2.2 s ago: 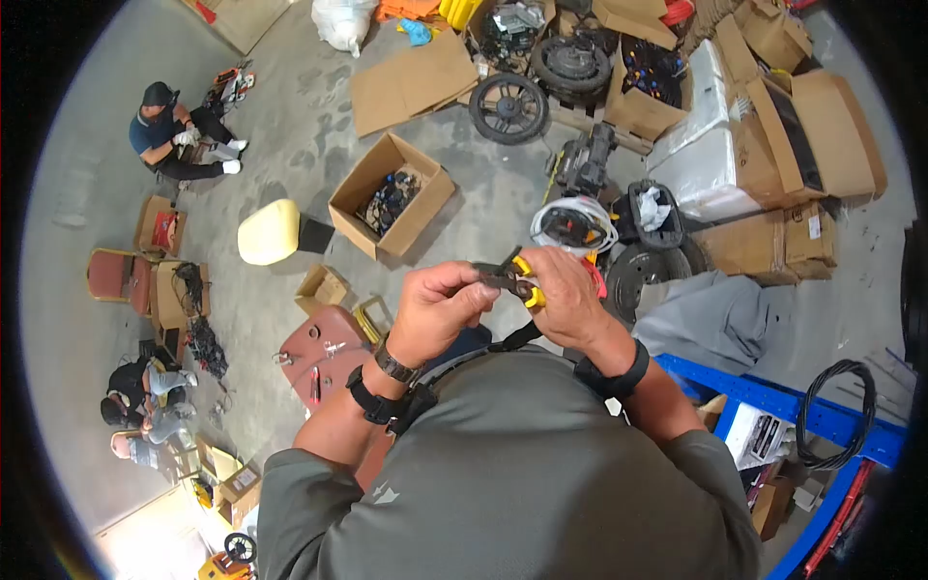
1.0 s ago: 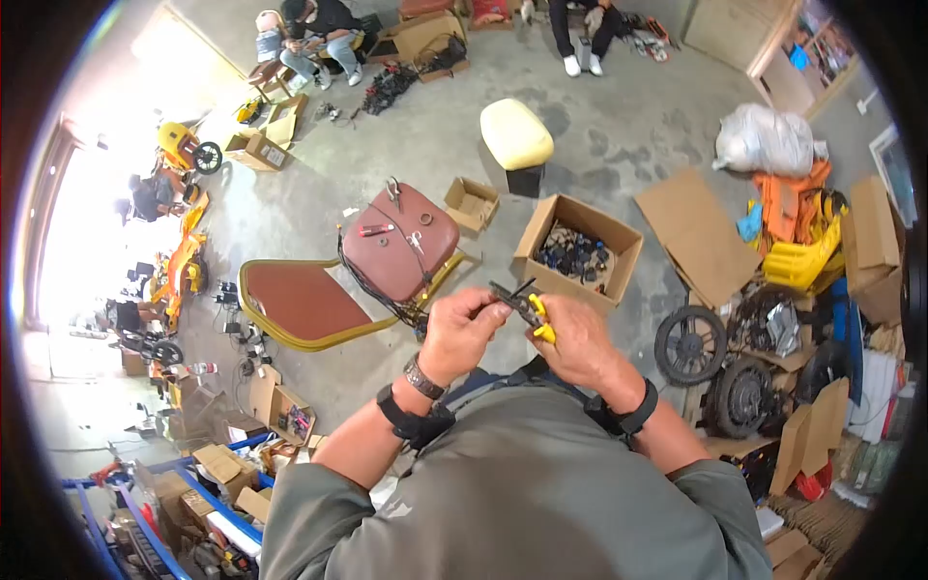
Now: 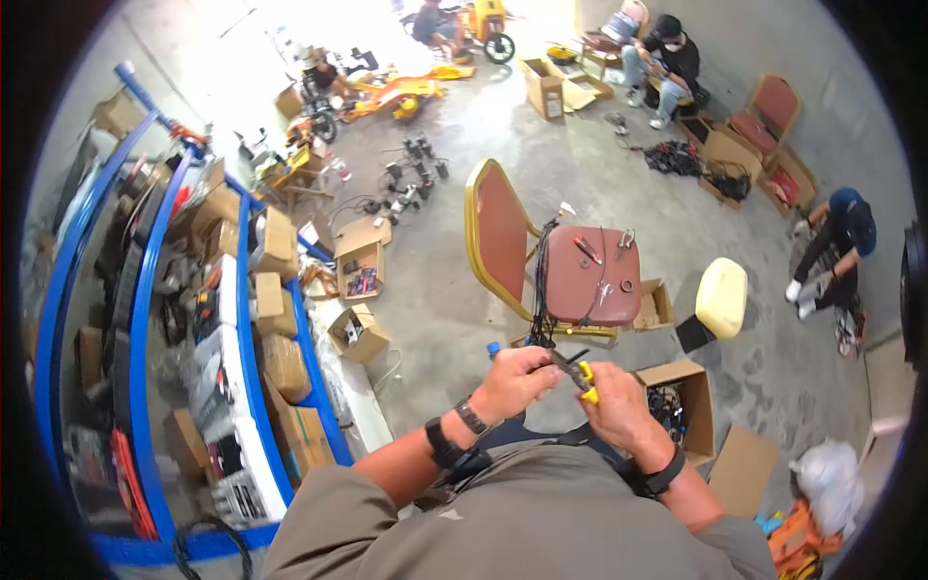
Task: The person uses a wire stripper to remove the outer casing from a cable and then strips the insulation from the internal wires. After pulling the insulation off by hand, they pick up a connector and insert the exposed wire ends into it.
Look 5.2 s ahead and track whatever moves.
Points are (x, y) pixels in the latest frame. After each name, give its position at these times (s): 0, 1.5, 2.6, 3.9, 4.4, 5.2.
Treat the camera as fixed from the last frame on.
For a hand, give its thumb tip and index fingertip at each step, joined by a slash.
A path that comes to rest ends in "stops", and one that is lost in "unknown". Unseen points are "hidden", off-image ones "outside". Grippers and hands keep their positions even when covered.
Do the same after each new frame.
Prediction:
yellow-handled wire stripper: (579, 376) (579, 403) (572, 406) (572, 416) (567, 411) (563, 411)
black cable with blue connector: (554, 365) (561, 384) (559, 401) (557, 394) (554, 398) (535, 401)
left hand: (557, 373)/(559, 375) (555, 387)/(555, 394) (557, 409)/(564, 402) (553, 398)/(558, 398) (549, 402)/(552, 400) (537, 407)/(543, 407)
right hand: (583, 393)/(590, 370) (563, 433)/(565, 390) (564, 431)/(562, 382) (559, 421)/(536, 398) (555, 422)/(536, 402) (548, 419)/(542, 386)

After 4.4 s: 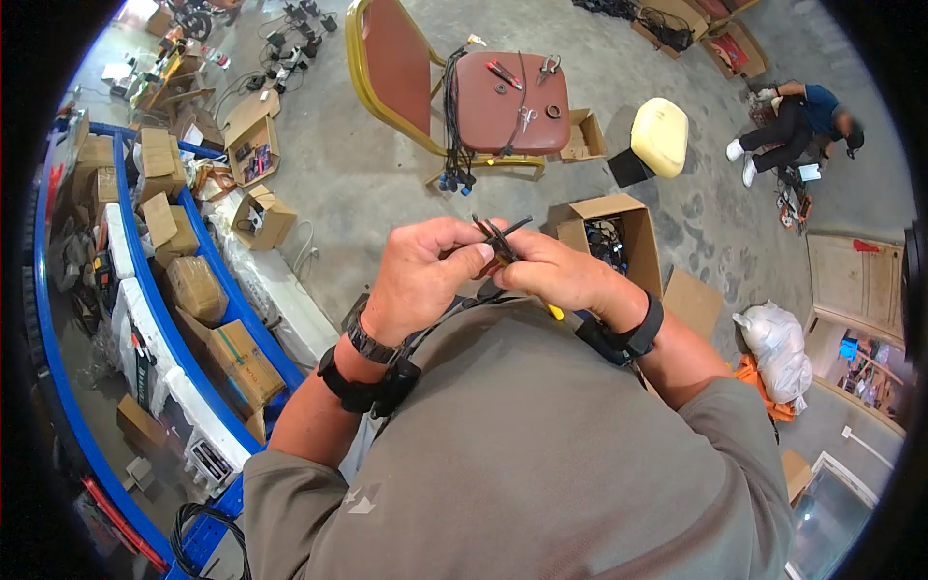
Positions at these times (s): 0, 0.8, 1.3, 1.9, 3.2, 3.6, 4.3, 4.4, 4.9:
yellow-handled wire stripper: (510, 258) (506, 260) (497, 274) (439, 284) (482, 240) (479, 258) hidden hidden hidden
black cable with blue connector: (490, 242) (463, 250) (454, 268) (411, 279) (393, 277) (398, 289) (337, 293) (342, 289) (363, 275)
short piece of black cable casing: hidden hidden hidden hidden hidden hidden (488, 240) (486, 240) (488, 272)
left hand: (484, 249)/(488, 246) (468, 258)/(476, 258) (463, 282)/(458, 278) (415, 272)/(416, 275) (325, 238)/(333, 241) (336, 242)/(342, 244) (232, 282)/(244, 267) (230, 264)/(244, 247) (258, 228)/(274, 220)
right hand: (497, 277)/(465, 251) (487, 275)/(470, 227) (485, 302)/(461, 253) (437, 320)/(418, 293) (454, 323)/(438, 306) (458, 351)/(440, 329) (470, 259)/(471, 249) (464, 255)/(459, 243) (470, 291)/(469, 285)

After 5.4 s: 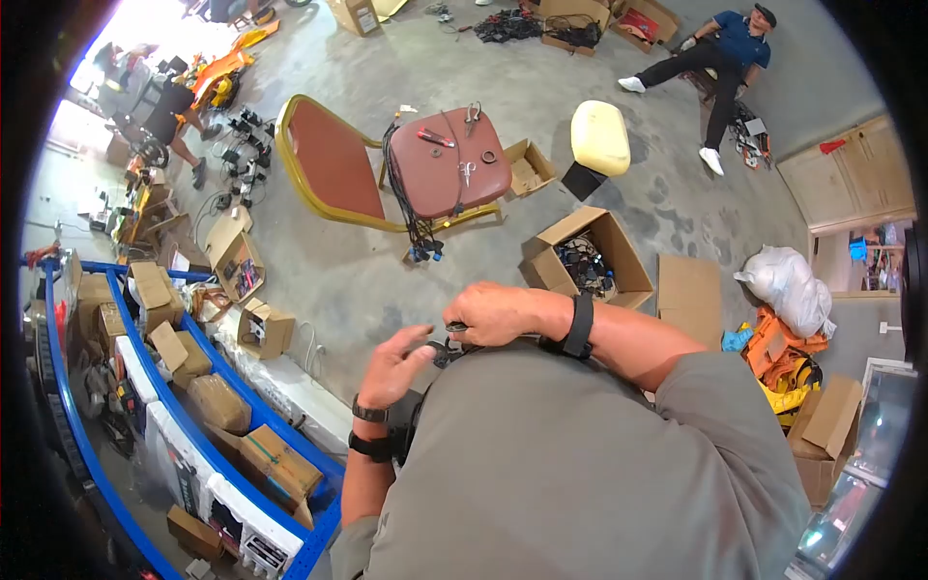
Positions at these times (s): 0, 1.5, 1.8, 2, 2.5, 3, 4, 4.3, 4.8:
yellow-handled wire stripper: hidden (368, 267) (406, 209) (432, 186) (478, 123) (452, 171) (552, 192) (573, 191) (538, 203)
black cable with blue connector: (439, 348) (346, 306) (415, 246) (446, 230) hidden hidden (507, 212) (527, 207) (500, 248)
left hand: (430, 348)/(432, 333) (368, 301)/(370, 304) (409, 243)/(409, 246) (436, 218)/(434, 221) (480, 146)/(478, 152) (444, 218)/(451, 207) (533, 214)/(532, 217) (551, 207)/(546, 215) (506, 224)/(510, 222)
right hand: (456, 339)/(462, 331) (508, 216)/(497, 203) (562, 131)/(562, 120) (569, 125)/(565, 127) (473, 139)/(457, 150) (438, 194)/(442, 183) (553, 202)/(553, 188) (568, 200)/(571, 179) (528, 211)/(526, 186)

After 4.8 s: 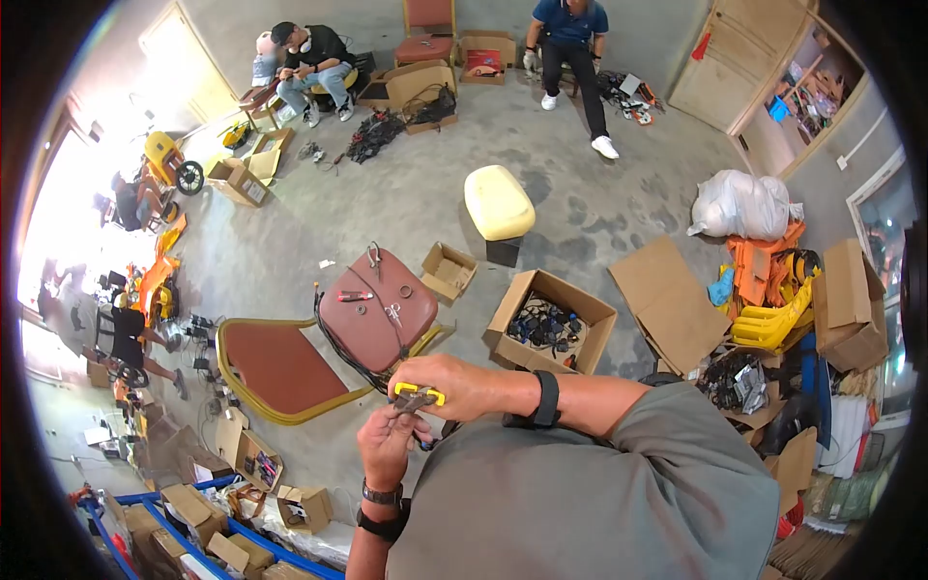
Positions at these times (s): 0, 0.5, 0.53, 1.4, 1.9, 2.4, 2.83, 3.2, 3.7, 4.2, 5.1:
yellow-handled wire stripper: (415, 397) (415, 392) (416, 393) (438, 384) (442, 370) (435, 368) (430, 337) (428, 372) (414, 440) (422, 357) (416, 373)
black cable with blue connector: (413, 434) (400, 415) (401, 415) (403, 410) (400, 411) (402, 407) (406, 403) (400, 403) (384, 404) (413, 410) (409, 414)
left hand: (408, 413)/(412, 406) (406, 414)/(410, 404) (407, 413)/(411, 403) (412, 411)/(411, 408) (415, 408)/(404, 409) (416, 407)/(409, 405) (416, 409)/(414, 407) (412, 404)/(409, 403) (391, 404)/(395, 400) (416, 417)/(418, 414) (412, 419)/(413, 415)
right hand: (412, 407)/(396, 393) (408, 405)/(398, 390) (409, 405)/(399, 390) (424, 397)/(409, 381) (416, 405)/(406, 381) (412, 391)/(401, 378) (414, 379)/(406, 363) (412, 386)/(399, 377) (411, 419)/(394, 417) (407, 391)/(404, 377) (418, 421)/(418, 409)

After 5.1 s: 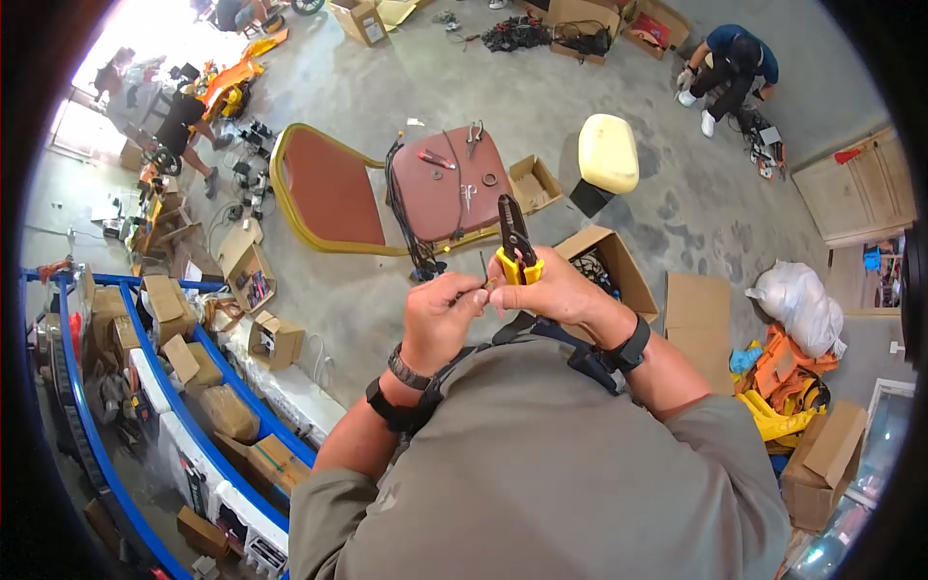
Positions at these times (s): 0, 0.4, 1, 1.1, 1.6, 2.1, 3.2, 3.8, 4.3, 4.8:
yellow-handled wire stripper: (516, 248) (514, 254) (484, 279) (481, 277) (476, 278) (475, 280) (480, 294) (471, 305) stops
black cable with blue connector: (480, 287) (474, 296) (435, 275) (432, 277) (442, 284) (444, 283) (447, 295) (444, 322) (448, 332) (445, 331)
left hand: (478, 295)/(481, 290) (470, 280)/(474, 273) (434, 270)/(433, 263) (431, 272)/(430, 268) (443, 273)/(440, 274) (441, 273)/(440, 274) (443, 288)/(439, 285) (446, 311)/(435, 305) (450, 317)/(437, 310) (447, 318)/(434, 313)
right hand: (492, 299)/(495, 287) (505, 290)/(494, 275) (493, 307)/(478, 288) (490, 307)/(476, 285) (483, 307)/(475, 281) (482, 307)/(473, 277) (492, 320)/(480, 280) (509, 301)/(485, 259) (513, 296)/(490, 256) (511, 294)/(486, 252)

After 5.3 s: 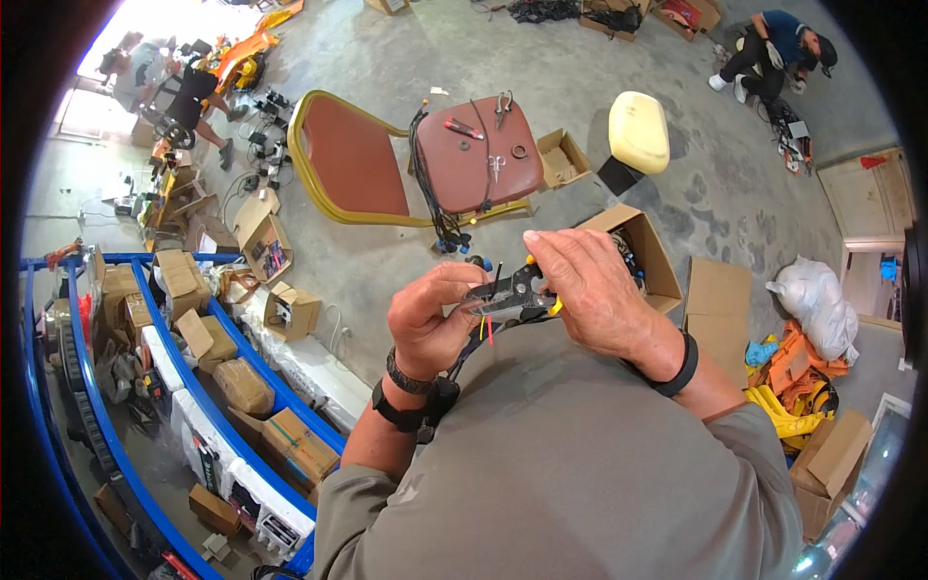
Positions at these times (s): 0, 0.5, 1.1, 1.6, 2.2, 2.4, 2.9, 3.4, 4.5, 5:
yellow-handled wire stripper: (521, 290) (520, 289) (518, 286) (515, 280) (515, 283) (516, 285) (517, 287) (510, 271) (480, 244) (504, 272)
black cable with blue connector: (483, 315) (483, 312) (482, 313) (479, 307) (478, 308) (477, 307) (480, 304) (472, 282) (460, 277) (477, 312)
left hand: (483, 300)/(473, 294) (482, 295)/(471, 291) (484, 296)/(467, 292) (483, 291)/(465, 286) (481, 291)/(466, 285) (479, 290)/(468, 286) (481, 290)/(469, 290) (474, 277)/(468, 268) (445, 264)/(464, 257) (473, 301)/(484, 293)
right hand: (559, 281)/(533, 234) (556, 278)/(526, 235) (551, 271)/(525, 230) (553, 270)/(523, 225) (552, 270)/(522, 228) (553, 273)/(518, 232) (551, 277)/(526, 248) (548, 277)/(519, 241) (501, 236)/(482, 207) (517, 253)/(497, 210)

